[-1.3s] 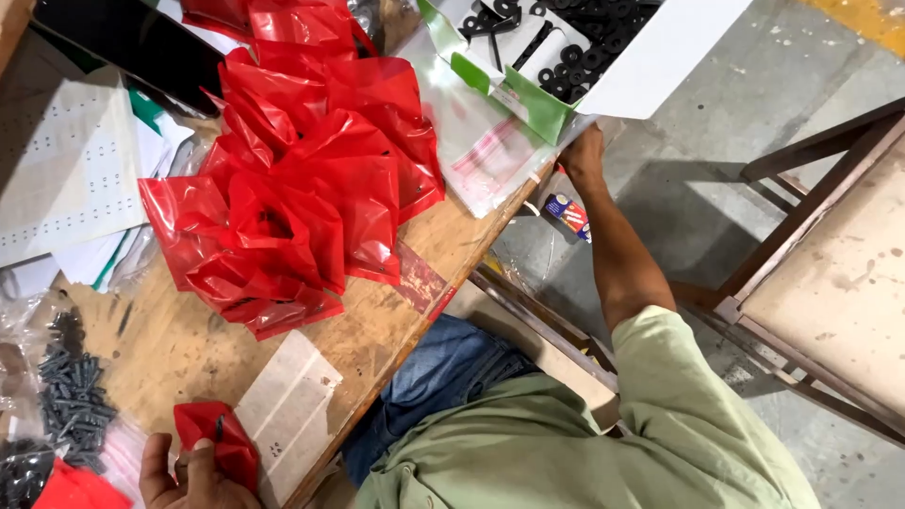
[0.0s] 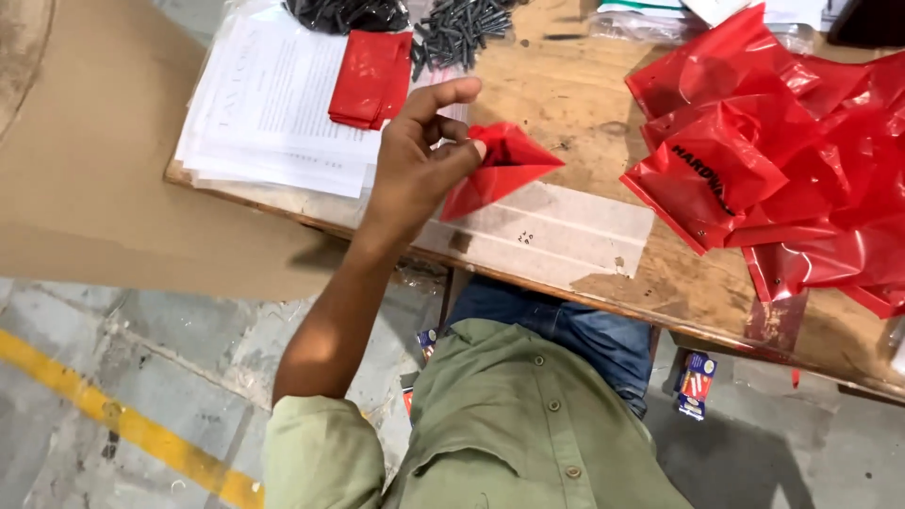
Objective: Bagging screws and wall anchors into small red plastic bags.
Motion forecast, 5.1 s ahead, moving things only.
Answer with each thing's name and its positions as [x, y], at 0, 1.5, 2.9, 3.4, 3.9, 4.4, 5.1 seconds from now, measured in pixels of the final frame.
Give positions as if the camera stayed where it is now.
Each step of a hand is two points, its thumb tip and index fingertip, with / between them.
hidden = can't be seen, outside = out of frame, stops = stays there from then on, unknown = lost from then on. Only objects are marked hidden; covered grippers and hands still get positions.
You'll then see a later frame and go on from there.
small red plastic bag: [371, 76] [371, 76] [371, 76] [371, 76] [345, 91] [355, 92] [268, 80]
left hand: [480, 150]/[470, 86] [663, 211]/[629, 120] [680, 210]/[645, 123] [486, 139]/[463, 98] [339, 113]/[338, 111] [333, 105]/[308, 107] [257, 76]/[236, 67]

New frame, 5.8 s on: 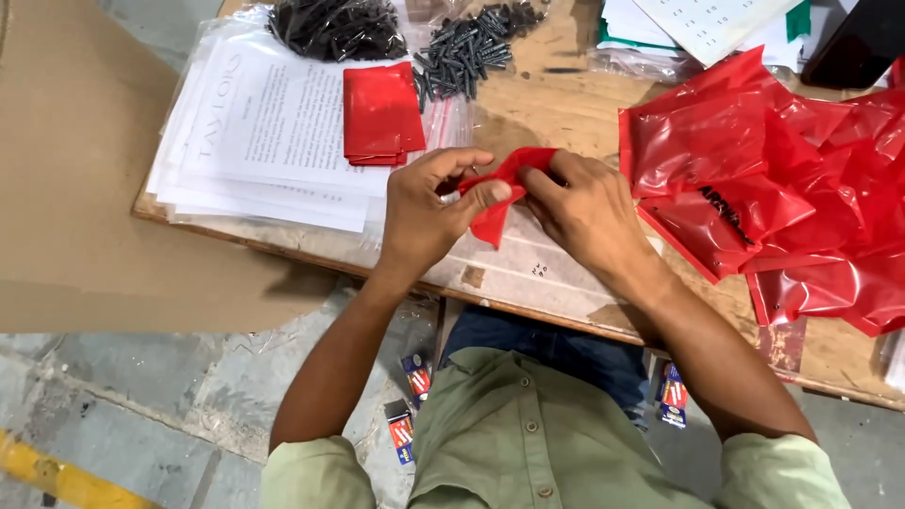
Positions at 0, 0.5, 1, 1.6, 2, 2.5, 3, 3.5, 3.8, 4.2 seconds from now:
small red plastic bag: [502, 188] [484, 183] [389, 169] [319, 105] [295, 109] [309, 122] stops
bunch of grey wall anchors: [460, 59] [460, 59] [444, 63] [477, 131] [507, 191] [548, 223] [556, 234] [562, 239] stops
left hand: [505, 188]/[484, 157] [472, 172]/[466, 160] [369, 178]/[367, 162] [325, 116]/[300, 84] [364, 130]/[309, 86] [533, 238]/[530, 198] [549, 257]/[545, 214] [534, 241]/[532, 220] stops
right hand: [521, 204]/[524, 175] [492, 234]/[499, 221] [448, 101]/[440, 50] [485, 158]/[468, 130] [530, 243]/[503, 211] [573, 249]/[570, 209] [576, 256]/[575, 216] [576, 259]/[571, 227] [577, 263]/[569, 217] [573, 267]/[561, 226]

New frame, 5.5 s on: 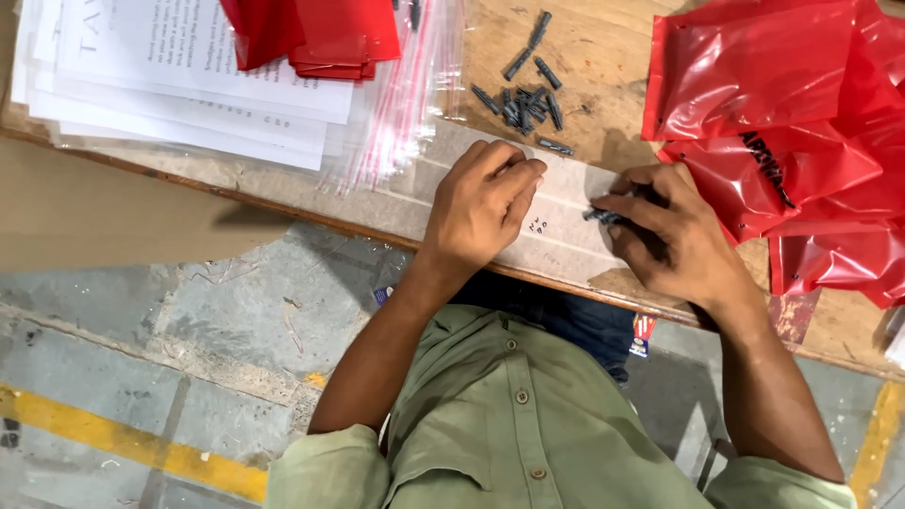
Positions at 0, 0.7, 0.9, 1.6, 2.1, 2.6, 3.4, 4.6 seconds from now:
left hand: [536, 183]/[542, 167] [521, 174]/[534, 142] [523, 174]/[535, 144] [524, 175]/[530, 147] [525, 174]/[531, 146] [533, 183]/[539, 154] [559, 228]/[565, 198] [556, 225]/[561, 201]
right hand: [619, 240]/[599, 203] [596, 163]/[597, 133] [615, 166]/[611, 141] [613, 170]/[596, 141] [597, 169]/[590, 136] [600, 163]/[592, 133] [606, 151]/[594, 126] [599, 97]/[601, 79]

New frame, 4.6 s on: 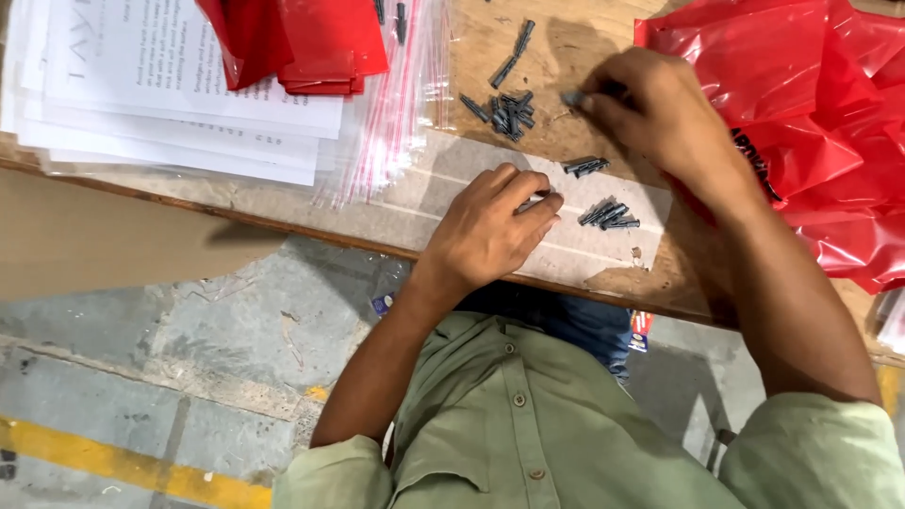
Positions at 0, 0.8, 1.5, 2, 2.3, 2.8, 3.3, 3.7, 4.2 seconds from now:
bunch of grey wall anchors: [608, 215] [608, 215] [608, 215] [618, 213] [617, 211] [613, 204] [591, 201] [592, 211] [592, 211]
left hand: [553, 225]/[557, 202] [552, 226]/[559, 203] [553, 224]/[566, 204] [596, 298]/[613, 227] [594, 297]/[602, 234] [589, 289]/[599, 240] [562, 224]/[561, 204] [553, 222]/[547, 208] [553, 227]/[548, 214]
right hand: [591, 100]/[592, 82] [514, 146]/[520, 118] [601, 139]/[588, 117] [602, 137]/[589, 115] [607, 139]/[596, 116] [639, 154]/[595, 127] [600, 232]/[585, 183] [585, 154]/[562, 124] [537, 96]/[523, 81]

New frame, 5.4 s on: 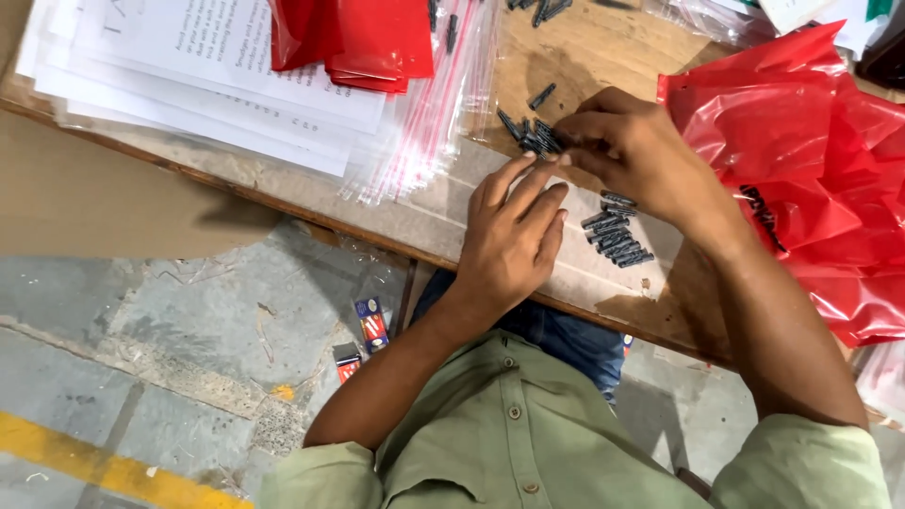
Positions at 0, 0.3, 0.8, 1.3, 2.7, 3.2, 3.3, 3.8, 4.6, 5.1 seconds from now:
small red plastic bag: [304, 31] [304, 31] [304, 31] [304, 31] [304, 31] outside outside [493, 144] [536, 191] [514, 190]
left hand: [562, 216]/[562, 191] [569, 212]/[561, 171] [574, 213]/[559, 172] [570, 208]/[556, 166] [521, 207]/[521, 173] [512, 205]/[511, 177] [492, 205]/[468, 170] [540, 182]/[451, 104] [576, 221]/[532, 113] [549, 199]/[499, 125]
right hand: [570, 155]/[561, 125] [572, 144]/[559, 117] [551, 124]/[531, 84] [611, 180]/[593, 145] [439, 42]/[420, 15] outside outside [508, 188]/[532, 178] [592, 249]/[561, 237] [629, 235]/[646, 139]

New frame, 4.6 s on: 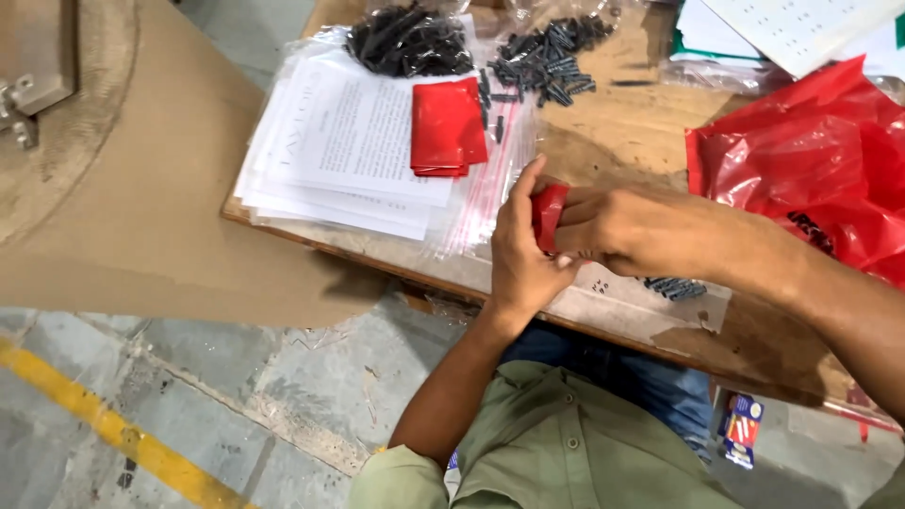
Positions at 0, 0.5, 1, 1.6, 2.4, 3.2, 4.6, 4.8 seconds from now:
small red plastic bag: [549, 216] [539, 224] [539, 227] [548, 226] [616, 214] [602, 212] [600, 202] [632, 172]
bunch of grey wall anchors: [674, 287] [674, 287] [642, 240] [660, 212] [689, 168] [651, 171] hidden hidden
left hand: [594, 243]/[536, 162] [574, 232]/[521, 176] [571, 231]/[515, 181] [575, 233]/[525, 178] [642, 240]/[590, 171] [633, 230]/[586, 178] [634, 238]/[580, 170] [606, 228]/[586, 170]
right hand: [602, 259]/[572, 249] [625, 241]/[621, 168] [616, 276]/[619, 236] [602, 214]/[623, 214] [717, 115]/[699, 131] [680, 121]/[655, 120] [623, 219]/[625, 204] [645, 207]/[651, 191]

